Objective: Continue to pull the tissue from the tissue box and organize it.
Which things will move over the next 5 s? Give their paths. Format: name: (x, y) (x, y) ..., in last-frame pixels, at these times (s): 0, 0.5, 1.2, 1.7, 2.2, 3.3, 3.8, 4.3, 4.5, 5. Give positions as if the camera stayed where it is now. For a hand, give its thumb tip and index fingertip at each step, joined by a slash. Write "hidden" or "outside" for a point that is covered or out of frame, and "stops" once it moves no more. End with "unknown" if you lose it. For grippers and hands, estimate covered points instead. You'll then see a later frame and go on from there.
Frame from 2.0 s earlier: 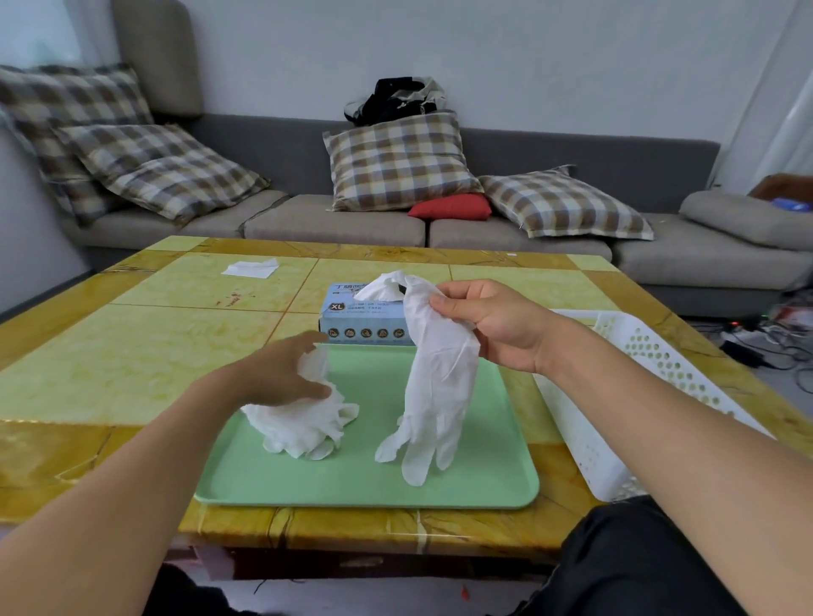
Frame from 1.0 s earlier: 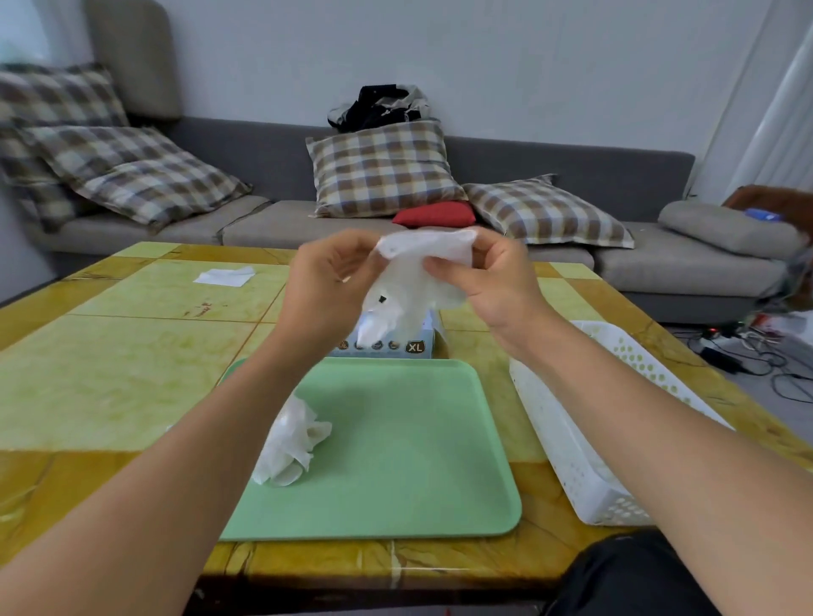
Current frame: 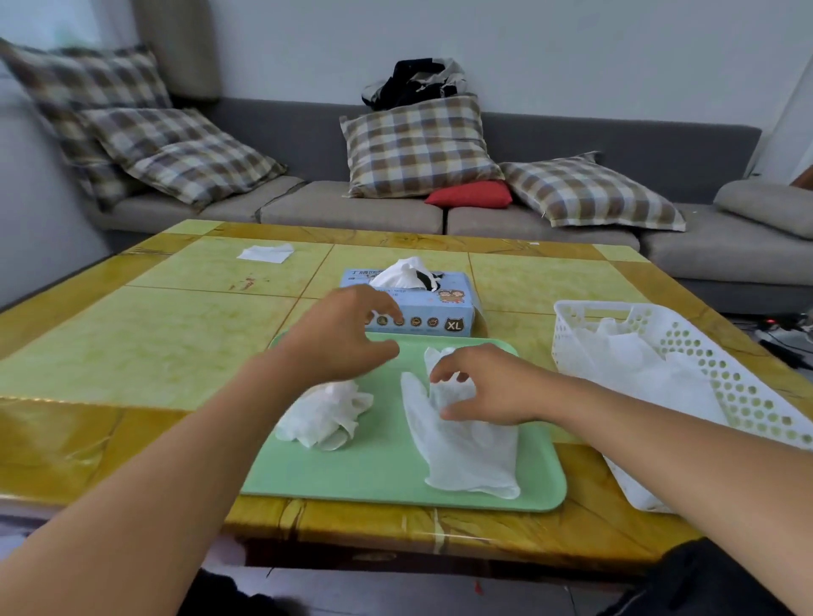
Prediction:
white disposable glove: (464, 442) (464, 442) (464, 442) (464, 442) (464, 442) (464, 442) (464, 442) (464, 442) (464, 442) (467, 414)
white disposable glove: hidden (320, 376) (372, 307) (450, 308) (447, 358) (456, 370) (460, 344) (464, 390) (463, 404) (459, 401)
crumpled bunch of white gloves: (323, 413) (315, 393) (326, 376) (331, 377) (303, 372) stops
left hand: (397, 346)/(402, 315) (319, 408)/(320, 340) (334, 385)/(336, 330) (313, 400)/(329, 354) (446, 311)/(446, 301) (450, 306)/(449, 304) (440, 371)/(441, 368) (444, 441)/(442, 434) (435, 463)/(434, 452) (462, 497)/(443, 447)
right hand: (437, 416)/(428, 377) (306, 355)/(317, 362) (398, 273)/(388, 280) (457, 257)/(439, 260) (472, 250)/(422, 292) (469, 325)/(461, 318) (480, 361)/(471, 353) (492, 449)/(486, 435) (490, 473)/(487, 462) (484, 474)/(492, 465)

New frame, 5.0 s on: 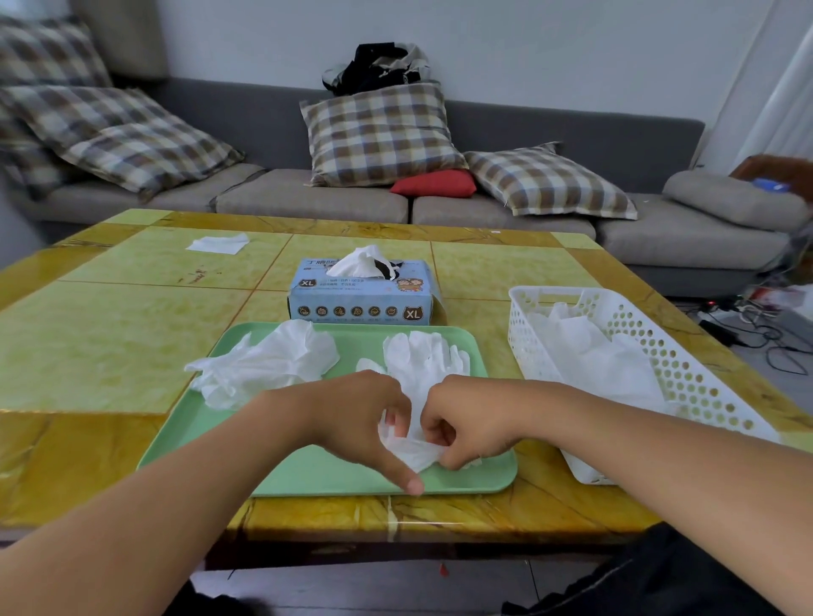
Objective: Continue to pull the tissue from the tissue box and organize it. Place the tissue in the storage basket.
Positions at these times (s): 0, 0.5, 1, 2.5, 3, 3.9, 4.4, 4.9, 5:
white disposable glove: (419, 400) (394, 337) (395, 315) (595, 340) (587, 340) stops
white disposable glove: (419, 387) (394, 338) (397, 317) (587, 341) stops
crumpled bunch of white gloves: (264, 362) (264, 362) (264, 362) (264, 362) (264, 362) (264, 362) (281, 370) (271, 384) (263, 384)
left hand: (421, 483)/(404, 434) (399, 266)/(403, 271) (387, 232)/(400, 246) (591, 388)/(587, 377) (640, 354)/(612, 366) (317, 323)/(327, 304) (274, 412)/(269, 324) (277, 364)/(275, 316) (269, 358)/(273, 349)
right hand: (444, 459)/(452, 450) (422, 241)/(404, 262) (419, 246)/(408, 249) (656, 383)/(645, 378) (643, 335)/(648, 343) (361, 375)/(349, 349) (312, 357)/(312, 355) (319, 299)/(316, 311) (334, 289)/(328, 296)

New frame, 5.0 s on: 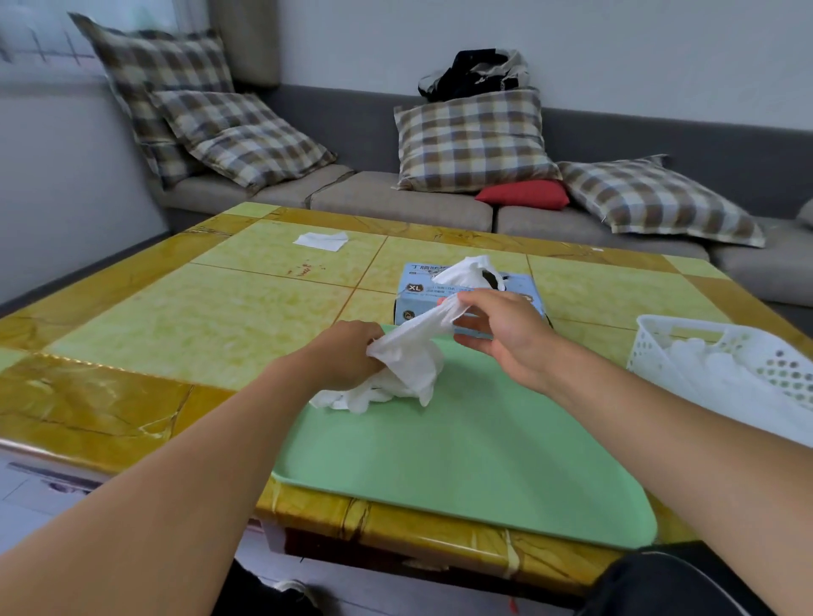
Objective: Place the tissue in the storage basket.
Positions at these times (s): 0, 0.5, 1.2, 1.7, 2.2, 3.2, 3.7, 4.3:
white disposable glove: (417, 343) (500, 294) (561, 355) (584, 374) (578, 351) (576, 328) (580, 431) (574, 451)
crumpled bunch of white gloves: (375, 385) (411, 372) (427, 399) stops
left hand: (379, 359)/(381, 350) (360, 361)/(369, 363) (542, 306)/(540, 300) (519, 293)/(528, 286) (536, 316)/(551, 291) (524, 345)/(536, 348) (502, 471)/(541, 458) (482, 359)/(482, 358)
right hand: (456, 299)/(448, 305) (577, 226)/(572, 231) (540, 306)/(555, 269) (578, 302)/(555, 299) (568, 278)/(566, 226) (548, 347)/(550, 346) (570, 505)/(559, 491) (556, 370)/(553, 362)

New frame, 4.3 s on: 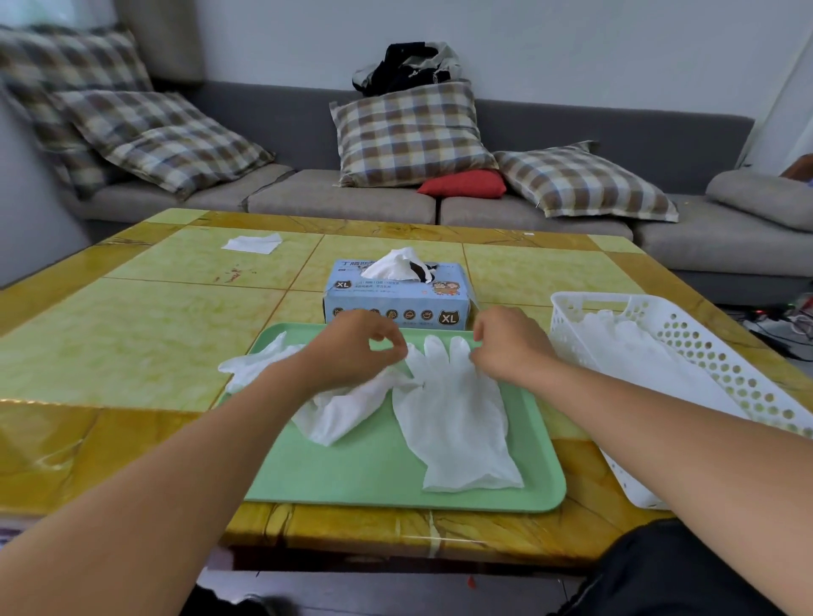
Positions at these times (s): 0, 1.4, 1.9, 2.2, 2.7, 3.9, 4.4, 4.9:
white disposable glove: hidden (387, 320) (445, 305) (464, 334) (449, 317) (446, 345) (452, 361) (455, 324)
left hand: (405, 349)/(406, 349) (375, 264)/(375, 285) (353, 270)/(375, 294) (446, 281)/(435, 245) (446, 268)/(456, 273) (436, 273)/(423, 252) (443, 286)/(438, 282) (446, 336)/(443, 330)
right hand: (481, 353)/(479, 346) (401, 331)/(392, 331) (478, 278)/(462, 267) (460, 276)/(443, 268) (466, 232)/(463, 242) (479, 256)/(480, 257) (462, 296)/(453, 297) (465, 345)/(468, 340)

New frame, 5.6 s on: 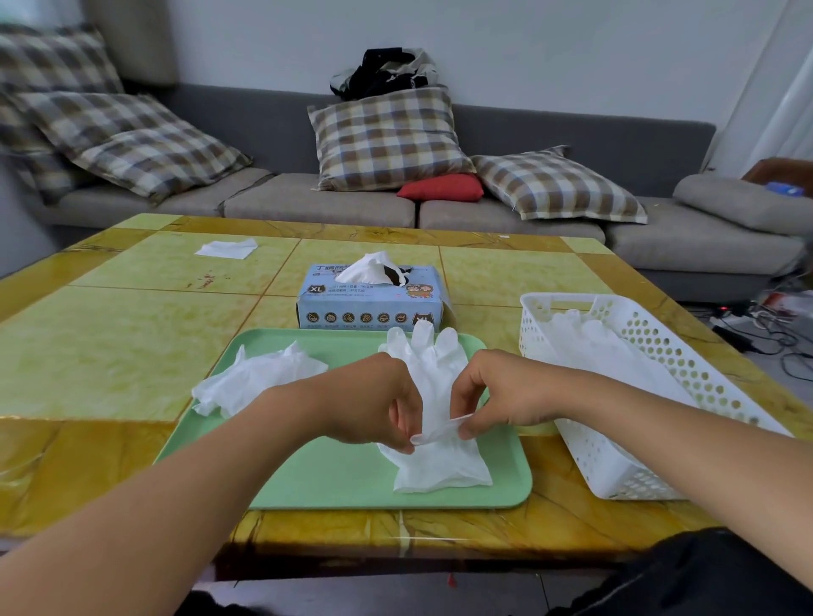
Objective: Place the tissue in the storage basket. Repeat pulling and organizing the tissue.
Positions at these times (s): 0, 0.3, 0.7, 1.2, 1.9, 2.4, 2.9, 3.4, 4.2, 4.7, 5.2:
white disposable glove: (440, 460) (440, 460) (425, 403) (431, 354) (604, 264) (702, 224) (667, 352) (665, 428) (590, 351) stops
white disposable glove: (429, 381) (427, 395) (425, 389) (432, 353) (570, 268) (672, 228) (641, 352) (644, 412) (594, 347) stops
white disposable glove: hidden hidden hidden hidden hidden hidden hidden hidden hidden (313, 355) (335, 337)
crumpled bunch of white gloves: (254, 377) (254, 377) (254, 377) (254, 377) (254, 377) (254, 377) (254, 377) (254, 377) (261, 387) (292, 360) (321, 336)
left hand: (413, 448)/(417, 441) (408, 476)/(404, 469) (408, 492)/(416, 463) (412, 257)/(415, 266) (569, 184)/(575, 198) (676, 146)/(675, 155) (635, 393)/(637, 392) (660, 431)/(607, 404) (279, 376)/(276, 329) (286, 355)/(279, 370) (324, 302)/(322, 305)
right hand: (459, 435)/(453, 426) (459, 462)/(459, 447) (456, 466)/(457, 459) (469, 246)/(408, 280) (616, 178)/(593, 163) (722, 151)/(702, 144) (667, 401)/(672, 399) (623, 432)/(581, 360) (315, 388)/(286, 340) (332, 326)/(335, 352) (331, 317)/(333, 316)

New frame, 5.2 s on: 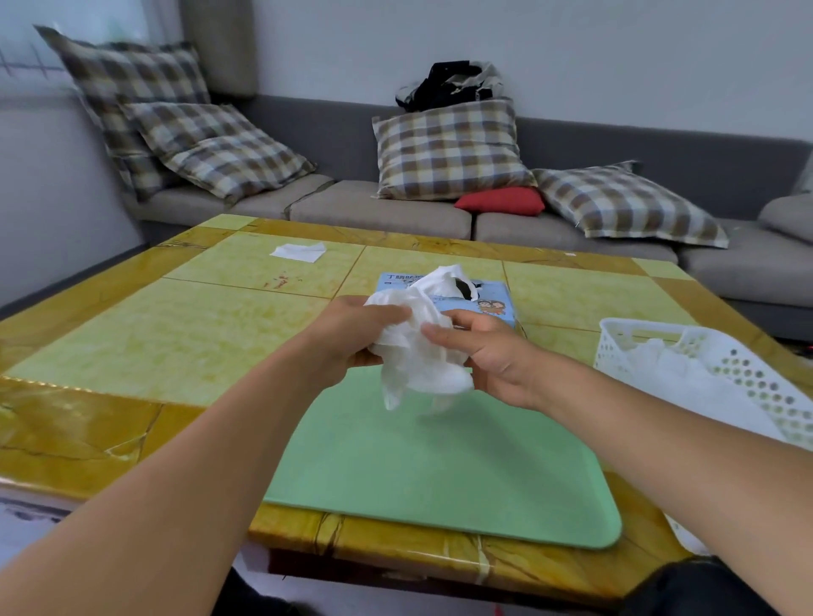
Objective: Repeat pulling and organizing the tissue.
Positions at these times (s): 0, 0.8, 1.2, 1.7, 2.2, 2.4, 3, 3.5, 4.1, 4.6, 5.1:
white disposable glove: (419, 349) (436, 336) (498, 332) (477, 352) (503, 375) (492, 356) (485, 356) (479, 387) (503, 286) (488, 407) (479, 438)
crumpled bunch of white gloves: (417, 349) (430, 352) (342, 352) (408, 427) stops
left hand: (410, 314)/(408, 316) (436, 276)/(440, 311) (343, 315)/(340, 308) (464, 291)/(471, 312) (497, 280)/(503, 299) (464, 278)/(468, 285) (462, 278)/(480, 285) (465, 292)/(485, 308) (480, 260)/(490, 273) (475, 476)/(479, 469) (396, 466)/(396, 414)
right hand: (420, 330)/(416, 328) (450, 314)/(435, 330) (498, 288)/(494, 295) (475, 301)/(464, 293) (519, 284)/(503, 295) (529, 261)/(533, 292) (521, 260)/(534, 257) (501, 327)/(492, 328) (518, 290)/(516, 276) (502, 490)/(496, 480) (497, 420)/(505, 359)

